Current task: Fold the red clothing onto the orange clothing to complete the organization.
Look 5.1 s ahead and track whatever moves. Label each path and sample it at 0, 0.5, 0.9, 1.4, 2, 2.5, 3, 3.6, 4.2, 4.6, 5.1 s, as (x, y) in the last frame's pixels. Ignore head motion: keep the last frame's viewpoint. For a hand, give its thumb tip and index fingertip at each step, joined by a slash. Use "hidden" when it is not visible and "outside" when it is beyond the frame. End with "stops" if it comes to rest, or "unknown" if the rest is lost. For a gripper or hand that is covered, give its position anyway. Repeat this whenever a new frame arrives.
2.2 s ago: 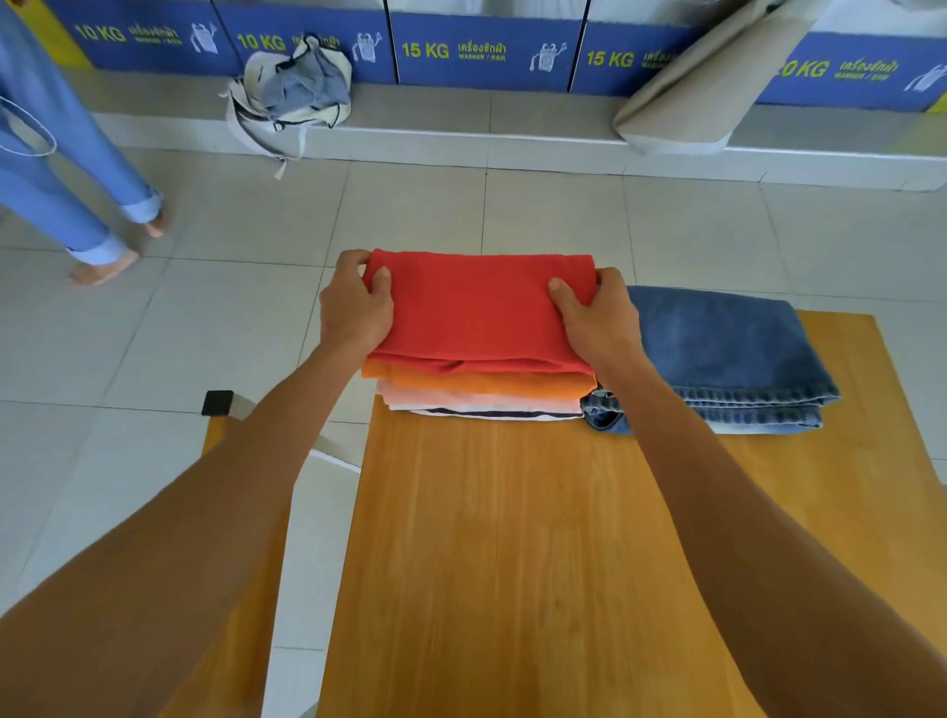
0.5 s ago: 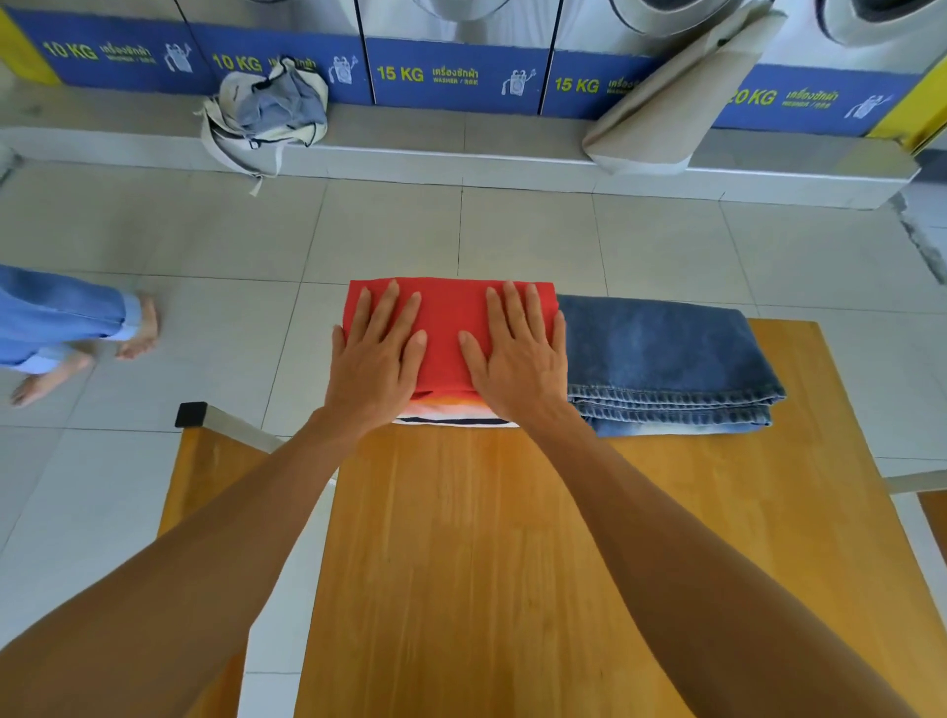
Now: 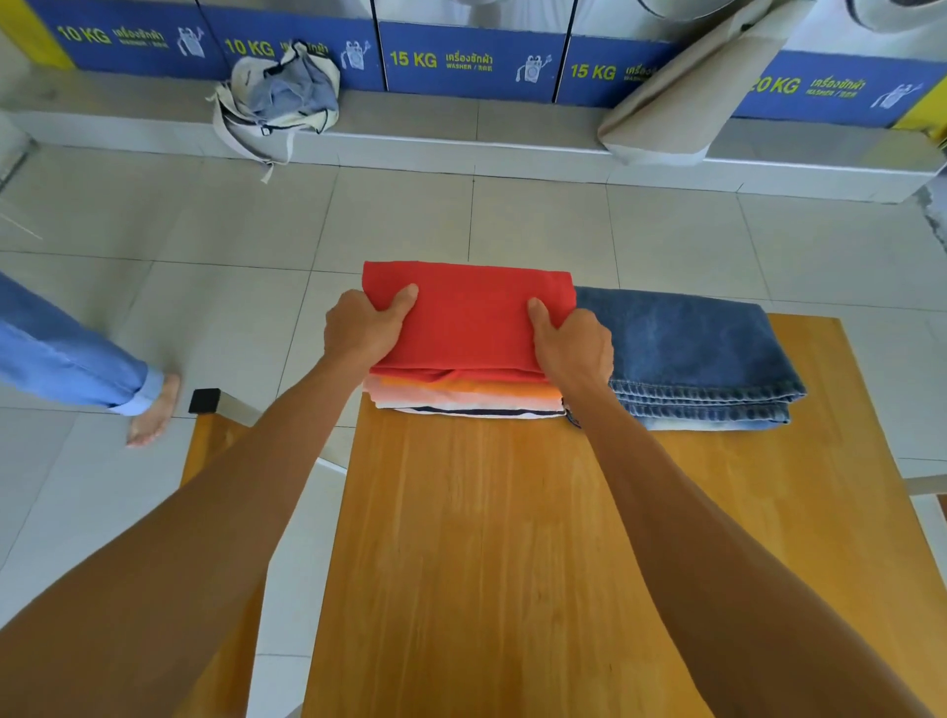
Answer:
folded red garment: (468, 320) (472, 324) (464, 322) (465, 329) (467, 332) (466, 331) (465, 330) (465, 325) (465, 327) (464, 339) (454, 376)
left hand: (410, 283)/(384, 308) (385, 290)/(384, 329) (463, 300)/(448, 261) (467, 326)/(452, 280) (454, 310)/(430, 276) (435, 301)/(416, 272) (436, 303)/(414, 274) (363, 327)/(377, 359) (337, 352)/(368, 380) (377, 371)/(394, 372) (393, 453)/(381, 383)
right hand: (538, 298)/(552, 338) (568, 308)/(566, 344) (488, 296)/(487, 263) (486, 314)/(503, 271) (491, 309)/(521, 271) (487, 310)/(526, 273) (485, 310)/(521, 275) (541, 328)/(562, 345) (548, 346)/(596, 326) (536, 372)/(573, 337) (524, 446)/(559, 385)

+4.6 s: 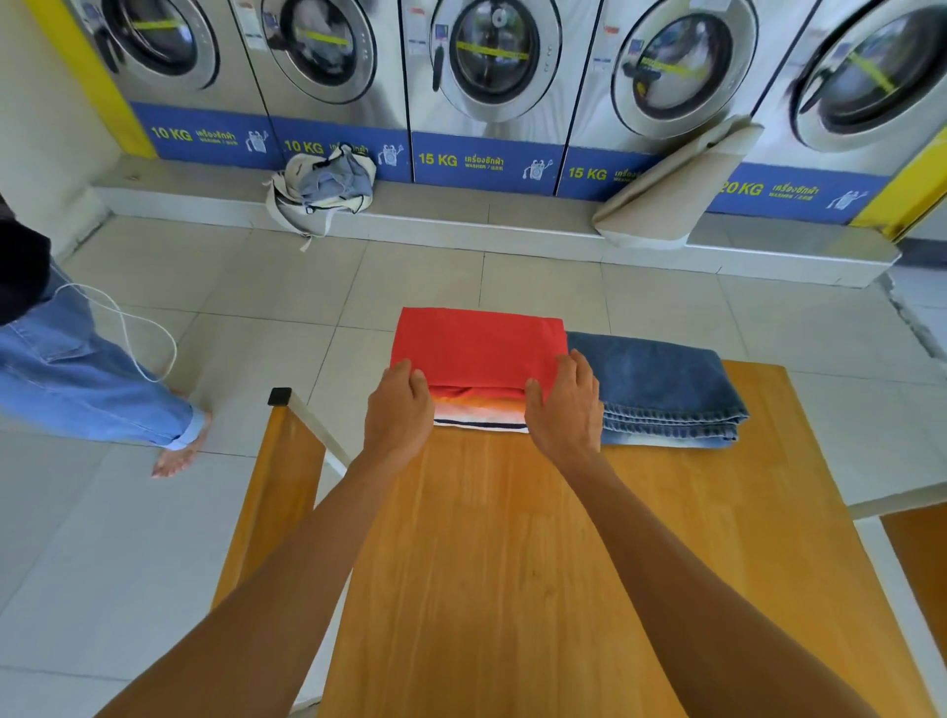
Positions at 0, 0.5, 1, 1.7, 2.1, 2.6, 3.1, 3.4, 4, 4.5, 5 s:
folded red garment: (479, 352) (473, 372) (473, 372) (481, 353) stops
left hand: (416, 369)/(427, 374) (435, 402)/(427, 364) (435, 452)/(439, 407) (490, 390)/(498, 346) (494, 388)/(494, 353) (474, 383)/(473, 374) (411, 370)/(405, 365) (400, 346)/(397, 364) (409, 309)/(403, 321) (429, 303)/(420, 295) (450, 327)/(439, 301)
right hand: (533, 381)/(561, 357) (521, 412)/(546, 375) (519, 456)/(537, 420) (558, 399)/(555, 384) (570, 384)/(563, 384) (574, 375)/(570, 385) (588, 376)/(586, 384) (552, 357)/(561, 378) (565, 318)/(566, 327) (559, 301)/(566, 295) (524, 320)/(546, 298)

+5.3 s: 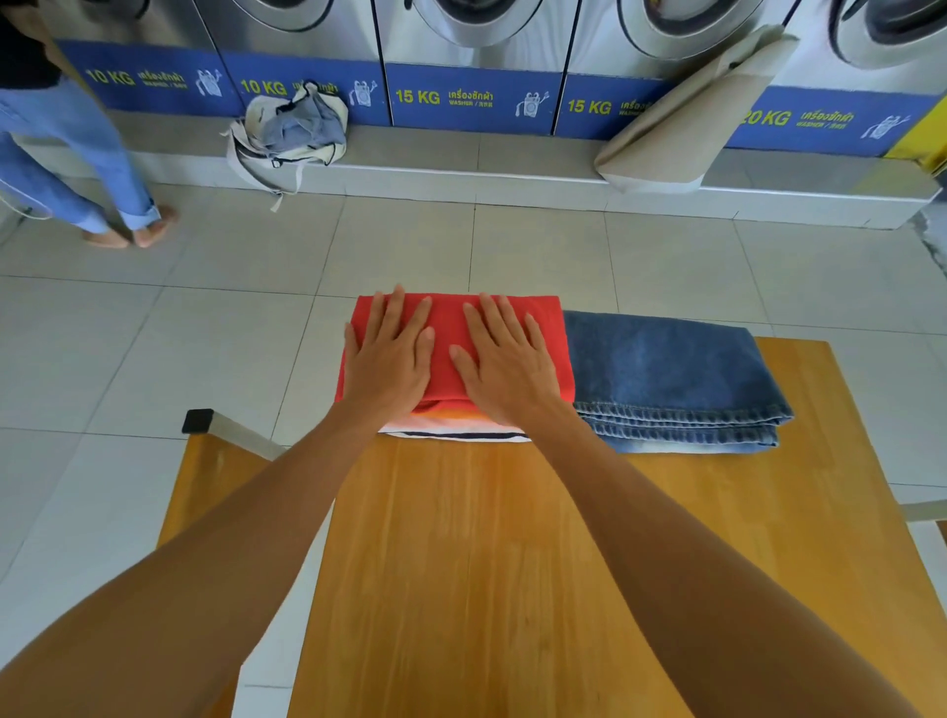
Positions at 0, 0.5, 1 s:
left hand: (426, 331)/(420, 297) (440, 328)/(430, 296) (379, 344)/(358, 321)
right hand: (464, 345)/(484, 304) (459, 328)/(475, 294) (574, 358)/(603, 335)

